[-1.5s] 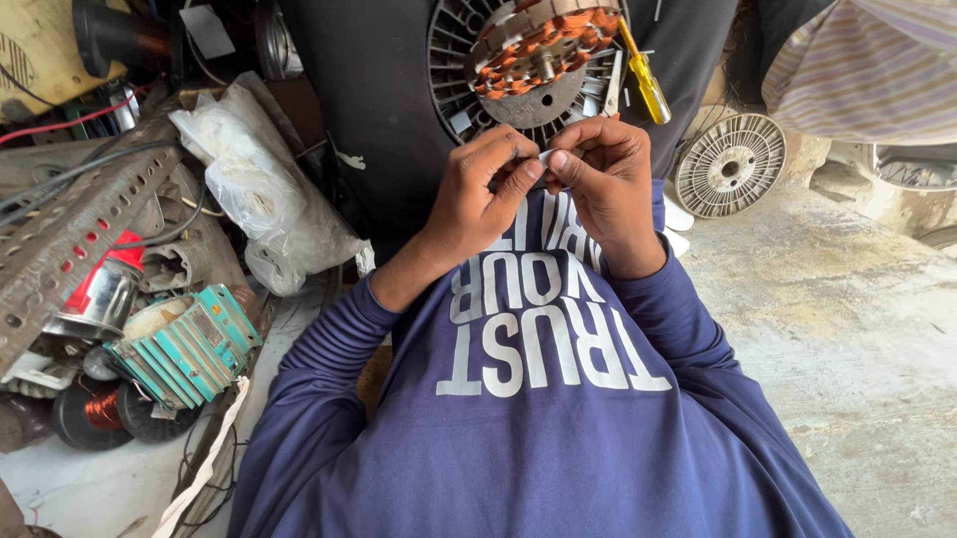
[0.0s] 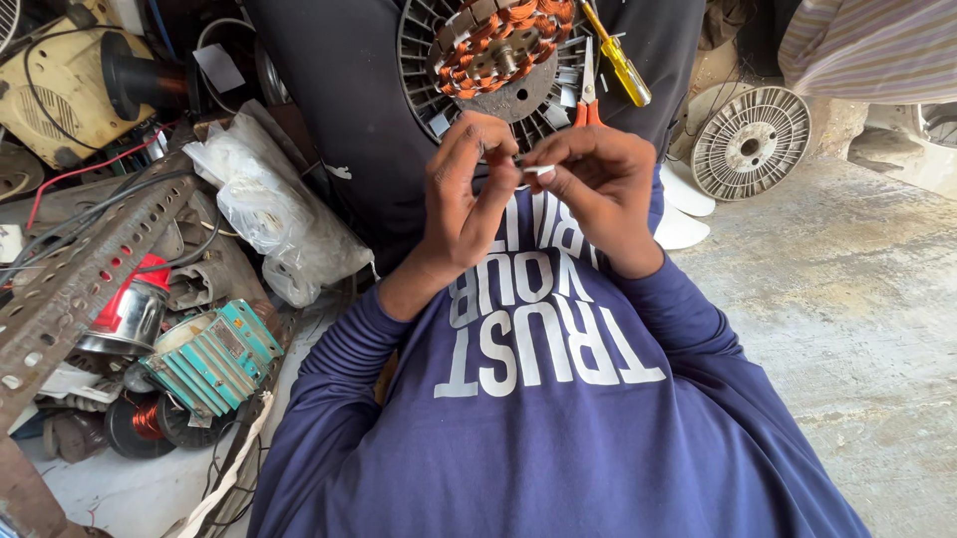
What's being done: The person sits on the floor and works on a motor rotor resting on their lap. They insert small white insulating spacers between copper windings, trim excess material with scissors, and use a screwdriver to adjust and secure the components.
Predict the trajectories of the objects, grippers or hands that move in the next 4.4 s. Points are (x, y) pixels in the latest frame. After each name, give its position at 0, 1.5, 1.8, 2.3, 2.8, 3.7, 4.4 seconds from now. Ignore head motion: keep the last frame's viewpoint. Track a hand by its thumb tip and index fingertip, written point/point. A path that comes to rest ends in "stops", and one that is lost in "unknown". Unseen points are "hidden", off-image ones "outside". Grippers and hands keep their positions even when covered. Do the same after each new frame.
copper-wound motor rotor with shaft: (501, 42) (501, 42) (500, 63) (493, 75) (491, 78) (482, 82) (478, 75)
small white insulating spacer: (538, 172) (527, 129) (553, 75) (514, 72) (495, 74) (472, 80) (472, 69)
left hand: (511, 160)/(509, 153) (523, 129)/(511, 118) (492, 101)/(483, 75) (477, 114)/(479, 91) (481, 105)/(477, 91) (487, 110)/(482, 87) (468, 101)/(470, 75)
right hand: (541, 170)/(544, 164) (524, 145)/(535, 129) (558, 67)/(559, 71) (526, 58)/(524, 62) (506, 62)/(498, 57) (483, 64)/(475, 69) (487, 63)/(476, 61)

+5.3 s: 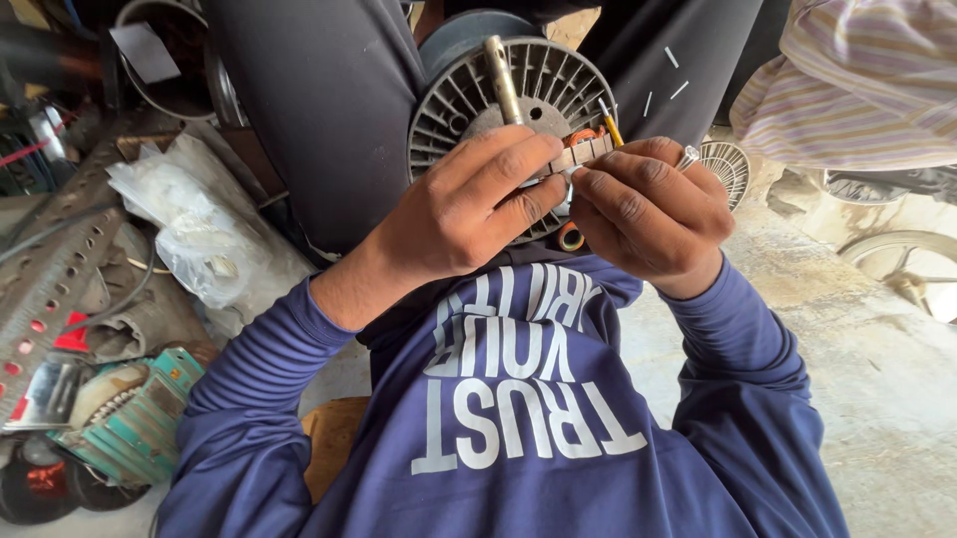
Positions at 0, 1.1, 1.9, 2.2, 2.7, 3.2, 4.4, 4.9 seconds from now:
copper-wound motor rotor with shaft: (538, 163) (544, 157) (553, 174) (537, 173) (531, 160) (524, 155) (502, 149) (503, 154)
small white insulating spacer: (573, 173) hidden hidden (572, 190) (558, 185) hidden (550, 198) (550, 190)
left hand: (556, 198)/(561, 175) (553, 165)/(561, 135) (557, 179)/(557, 105) (548, 186)/(553, 97) (540, 181)/(544, 103) (536, 178)/(541, 102) (532, 196)/(515, 188) (532, 195)/(510, 207)
right hand: (575, 174)/(583, 165) (576, 178)/(580, 168) (593, 204)/(581, 188) (584, 184)/(583, 178) (586, 192)/(577, 180) (566, 181)/(562, 165) (561, 210)/(573, 172) (552, 203)/(574, 188)

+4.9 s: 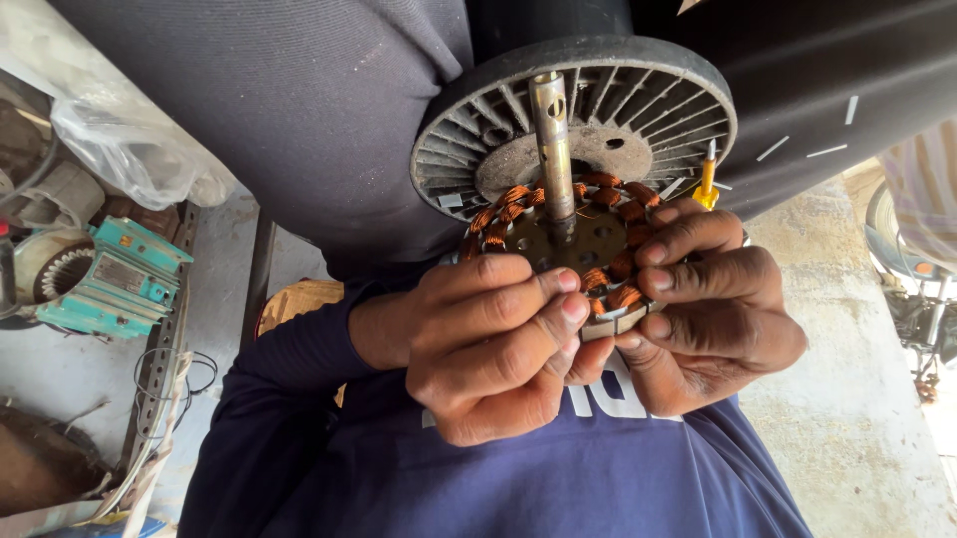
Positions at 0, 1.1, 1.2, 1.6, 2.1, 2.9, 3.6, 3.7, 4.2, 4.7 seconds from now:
copper-wound motor rotor with shaft: (565, 254) (658, 299) stops
small white insulating spacer: hidden hidden (503, 253) (600, 361) (621, 390) (630, 420) (636, 430) (632, 425) (636, 429) (624, 402)
left hand: (594, 339)/(557, 332) (459, 397)/(457, 363) (480, 392)/(476, 360) (606, 384)/(591, 364) (630, 414)/(615, 404) (650, 463)/(626, 435) (630, 445)/(627, 423) (630, 436)/(626, 421) (638, 452)/(637, 448) (632, 426)/(624, 413)
right hand: (612, 335)/(645, 323) (503, 246)/(493, 247) (523, 255)/(525, 262) (614, 360)/(609, 349) (646, 384)/(629, 365) (634, 412)/(630, 390) (647, 429)/(654, 423) (645, 428)/(653, 424) (642, 419)/(637, 390) (614, 403)/(628, 366)

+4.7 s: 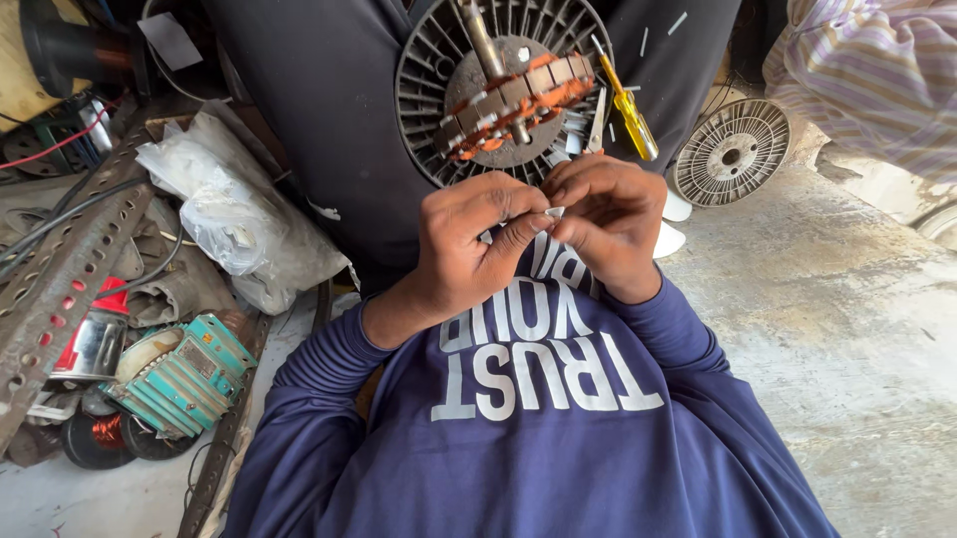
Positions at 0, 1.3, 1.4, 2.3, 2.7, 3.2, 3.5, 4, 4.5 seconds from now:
copper-wound motor rotor with shaft: (514, 108) (499, 122) (501, 121) (501, 128) (505, 133) (496, 129) (491, 127) (474, 124) (470, 115)
small white insulating spacer: (553, 214) (534, 147) (540, 147) (536, 147) (530, 146) (509, 136) (508, 133) (504, 129) (499, 125)
left hand: (554, 216)/(544, 206) (516, 168)/(513, 148) (518, 171)/(517, 149) (522, 161)/(522, 137) (510, 157)/(518, 143) (508, 154)/(516, 139) (507, 152)/(511, 138) (491, 136)/(465, 43) (486, 122)/(477, 79)
right hand: (553, 227)/(561, 202) (556, 138)/(543, 142) (557, 131)/(545, 138) (545, 138)/(547, 137) (541, 139)/(542, 135) (523, 134)/(513, 131) (526, 132)/(510, 128) (514, 128)/(500, 126) (512, 110)/(507, 111)

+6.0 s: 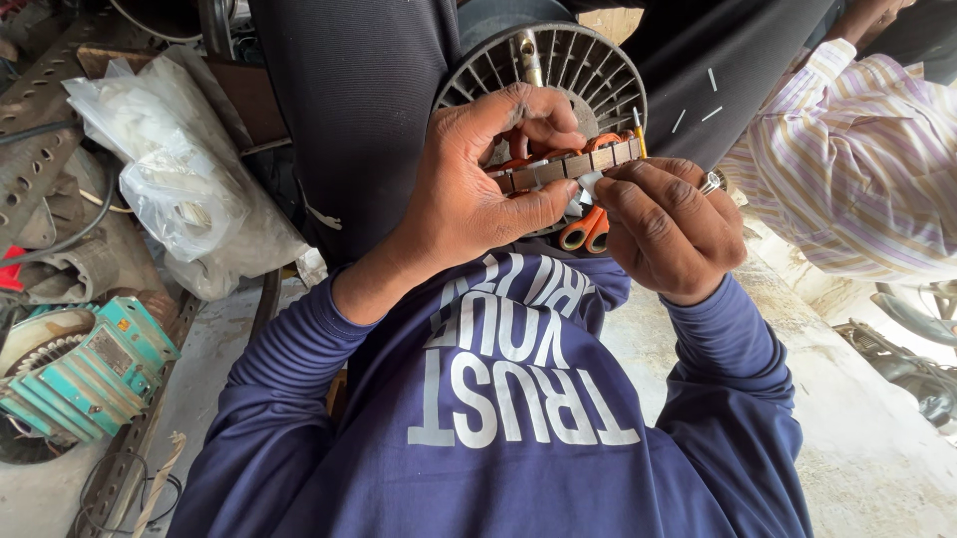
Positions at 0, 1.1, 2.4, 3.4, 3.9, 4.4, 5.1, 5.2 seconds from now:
left hand: (573, 178)/(568, 129) (590, 178)/(583, 136) (581, 180)/(587, 143) (585, 181)/(586, 143) (583, 180)/(590, 140) stops
right hand: (602, 175)/(608, 176) (683, 179)/(681, 172) (622, 180)/(632, 182) (620, 176)/(627, 182) (616, 171)/(615, 172) (621, 169)/(612, 163) (603, 165)/(607, 161) (608, 174)/(612, 169)

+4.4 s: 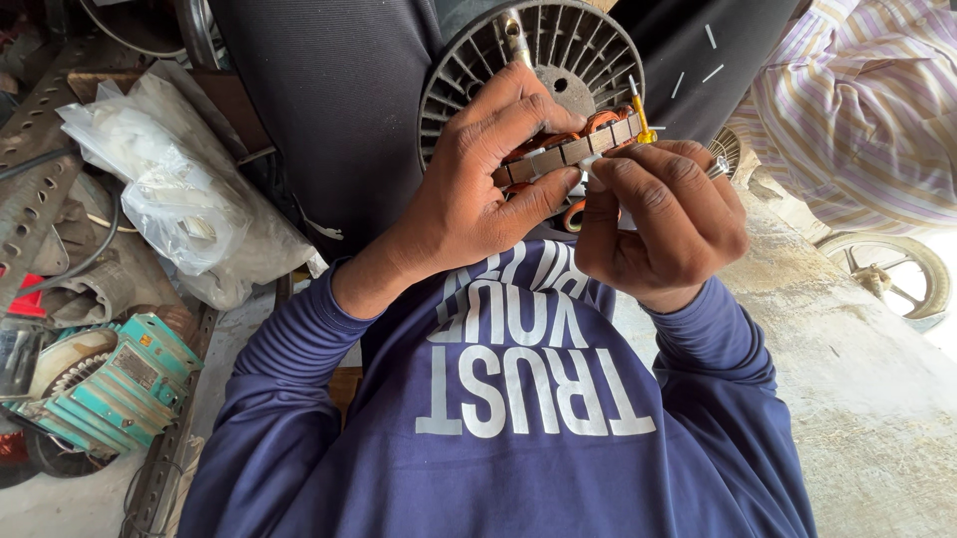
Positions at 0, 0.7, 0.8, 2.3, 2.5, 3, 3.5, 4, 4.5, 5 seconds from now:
copper-wound motor rotor with shaft: (565, 151) (565, 148) (566, 149) (551, 170) (550, 168) (570, 177) (582, 126) (584, 136) (580, 123) (580, 123)
small white insulating spacer: (589, 163) (585, 163) hidden (581, 192) (584, 187) (594, 166) hidden hidden hidden hidden
left hand: (579, 176)/(581, 134) (580, 171)/(578, 129) (577, 170)/(575, 131) (568, 193)/(557, 175) (564, 188)/(559, 166) (603, 209)/(581, 145) (630, 181)/(604, 126) (578, 236)/(534, 178) (590, 244)/(597, 228) (591, 245)/(590, 240)
right hand: (614, 162)/(604, 157) (595, 160)/(598, 156) (601, 168)/(604, 164) (594, 198)/(619, 193) (594, 196)/(624, 195) (620, 201)/(630, 184) (621, 201)/(629, 184) (622, 206)/(625, 198) (626, 204)/(633, 203) (612, 259)/(608, 251)

